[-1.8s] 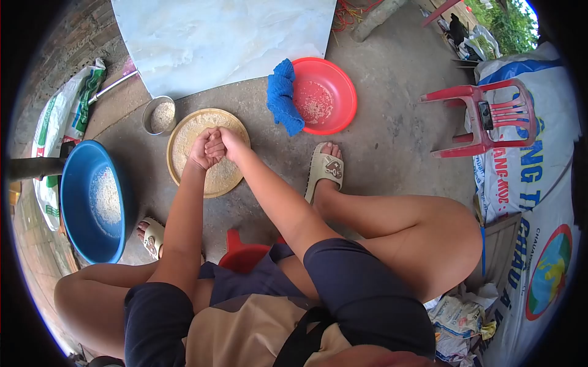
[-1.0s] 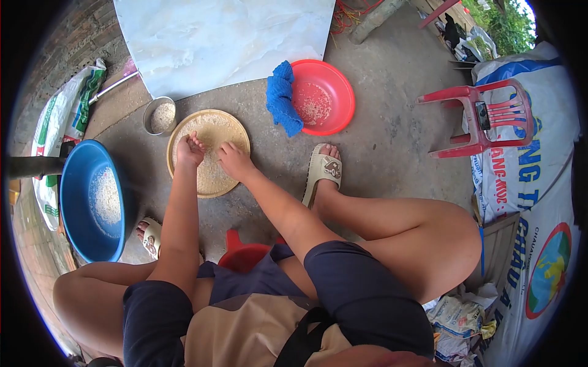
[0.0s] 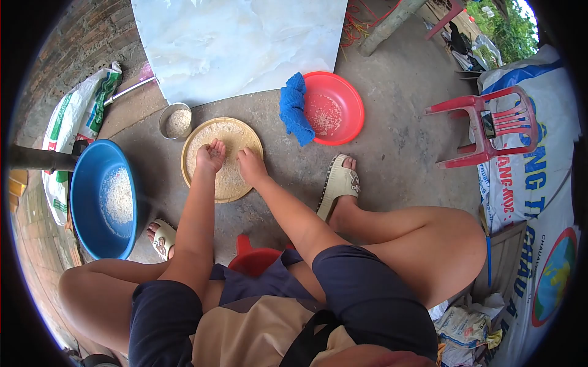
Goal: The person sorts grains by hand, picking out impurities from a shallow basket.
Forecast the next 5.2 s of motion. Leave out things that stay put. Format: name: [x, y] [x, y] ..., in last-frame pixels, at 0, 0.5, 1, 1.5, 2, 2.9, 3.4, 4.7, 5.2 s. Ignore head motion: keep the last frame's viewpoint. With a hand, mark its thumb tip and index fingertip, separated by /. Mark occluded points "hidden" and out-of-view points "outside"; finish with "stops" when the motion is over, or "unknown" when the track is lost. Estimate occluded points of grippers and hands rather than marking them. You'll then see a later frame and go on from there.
left hand: [208, 145]/[216, 140] [216, 141]/[224, 138] [211, 146]/[216, 143] [223, 138]/[232, 137] [251, 136]/[245, 141] [242, 159]/[233, 143] [233, 161]/[227, 162] [223, 128]/[218, 143] [261, 135]/[256, 135]
right hand: [241, 160]/[240, 158] [226, 149]/[227, 144] [238, 163]/[240, 161] [230, 140]/[231, 139] [250, 134]/[247, 137] [248, 119]/[246, 129] [248, 129]/[250, 143] [249, 135]/[247, 145] [253, 130]/[245, 129]

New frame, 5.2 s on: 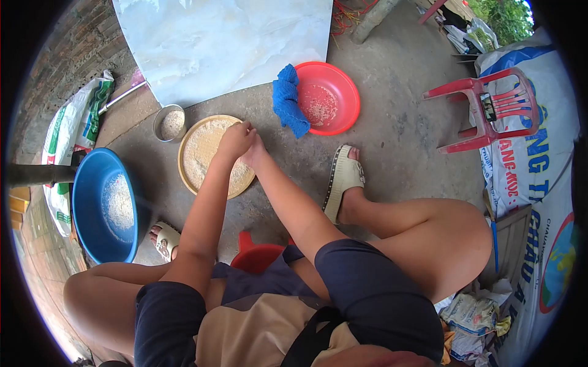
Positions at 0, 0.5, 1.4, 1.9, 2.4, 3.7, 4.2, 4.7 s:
left hand: [254, 129]/[249, 130] [237, 148]/[229, 131] [231, 125]/[230, 123] [222, 125]/[221, 126] [249, 128]/[253, 129] [231, 155]/[230, 154] [250, 133]/[250, 129] [242, 154]/[240, 143]
right hand: [247, 125]/[238, 125] [250, 131]/[249, 137] [249, 133]/[241, 138] [249, 134]/[240, 139] [248, 133]/[240, 135] [250, 134]/[250, 143] [250, 134]/[242, 141] [250, 135]/[249, 143]

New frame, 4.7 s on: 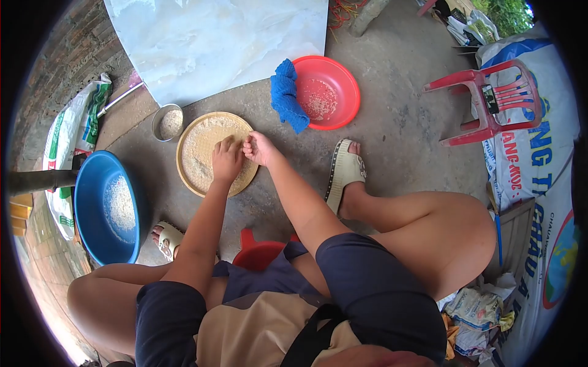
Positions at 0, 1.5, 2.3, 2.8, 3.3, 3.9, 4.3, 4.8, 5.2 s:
left hand: [241, 151]/[239, 140] [228, 132]/[238, 130] [193, 140]/[196, 135] [204, 138]/[213, 133] [211, 137]/[219, 132] [206, 140]/[215, 137] stops
right hand: [249, 132]/[249, 140] [246, 126]/[237, 137] [230, 170]/[226, 160] [221, 141]/[221, 141] [227, 143]/[228, 136] [228, 148]/[229, 146] [227, 156]/[229, 148] [234, 158]/[232, 156] [233, 156]/[230, 154]

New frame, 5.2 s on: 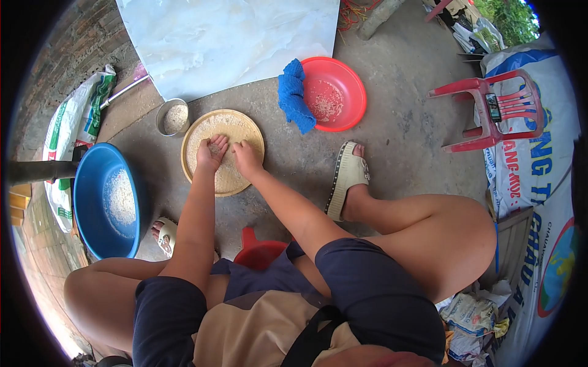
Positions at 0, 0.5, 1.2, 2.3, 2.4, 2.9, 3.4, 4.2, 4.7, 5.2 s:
left hand: [208, 139]/[218, 135] [213, 139]/[225, 133] [213, 139]/[226, 132] [208, 136]/[215, 129] [208, 135]/[216, 127] [223, 128]/[233, 121] [203, 126]/[211, 117] [211, 134]/[216, 128] [207, 135]/[212, 128] [208, 139]/[213, 133]
right hand: [237, 154]/[234, 151] [219, 132]/[218, 132] [238, 157]/[237, 152] [241, 156]/[240, 153] [240, 153]/[239, 151] [240, 124]/[229, 123] [220, 148]/[224, 154] [226, 137]/[226, 136] [234, 167]/[235, 158] [237, 160]/[234, 157]

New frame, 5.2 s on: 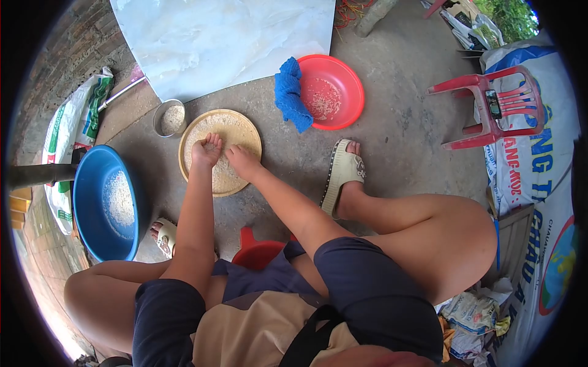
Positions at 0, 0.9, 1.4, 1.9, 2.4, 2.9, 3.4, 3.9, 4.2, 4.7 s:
left hand: [205, 140]/[210, 133] [221, 127]/[230, 127] [243, 130]/[239, 134] [230, 116]/[230, 118] [208, 113]/[230, 106] [206, 117]/[225, 108] [229, 107]/[233, 102] [230, 108]/[230, 95] [215, 114]/[230, 110] [206, 116]/[226, 108]
right hand: [234, 160]/[231, 157] [235, 124]/[227, 129] [242, 129]/[238, 130] [242, 127]/[238, 131] [204, 113]/[213, 127] [200, 124]/[210, 129] [236, 105]/[217, 107] [236, 105]/[216, 106] [232, 103]/[221, 118] [197, 121]/[202, 126]

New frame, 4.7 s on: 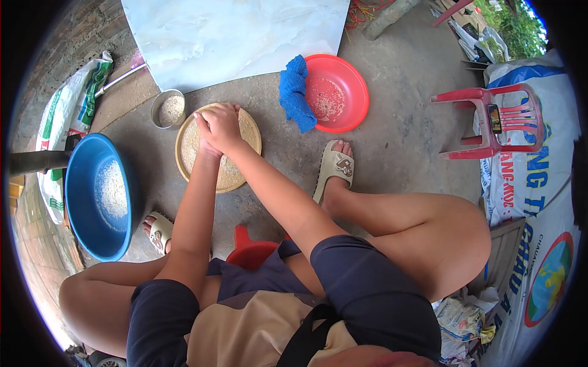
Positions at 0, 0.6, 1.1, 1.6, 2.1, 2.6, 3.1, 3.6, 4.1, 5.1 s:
round shallow woven basket tray: [219, 148] [219, 148] [219, 148] [219, 148] [216, 148] [231, 149] [226, 148] [231, 151] [225, 152] [224, 153]
left hand: [207, 110]/[229, 103] [210, 114]/[225, 109] [190, 119]/[190, 123] [165, 100]/[164, 101] [174, 132]/[171, 131] [186, 152]/[183, 151] [179, 151]/[177, 151] [186, 152]/[183, 151] [185, 152]/[179, 148] [236, 148]/[235, 144]
right hand: [199, 116]/[204, 121] [207, 122]/[205, 108] [221, 144]/[220, 123] [222, 143]/[221, 125] [231, 130]/[234, 117] [265, 128]/[267, 121] [262, 125]/[263, 118] [266, 128]/[268, 123] [260, 130]/[263, 125] [256, 129]/[262, 123]

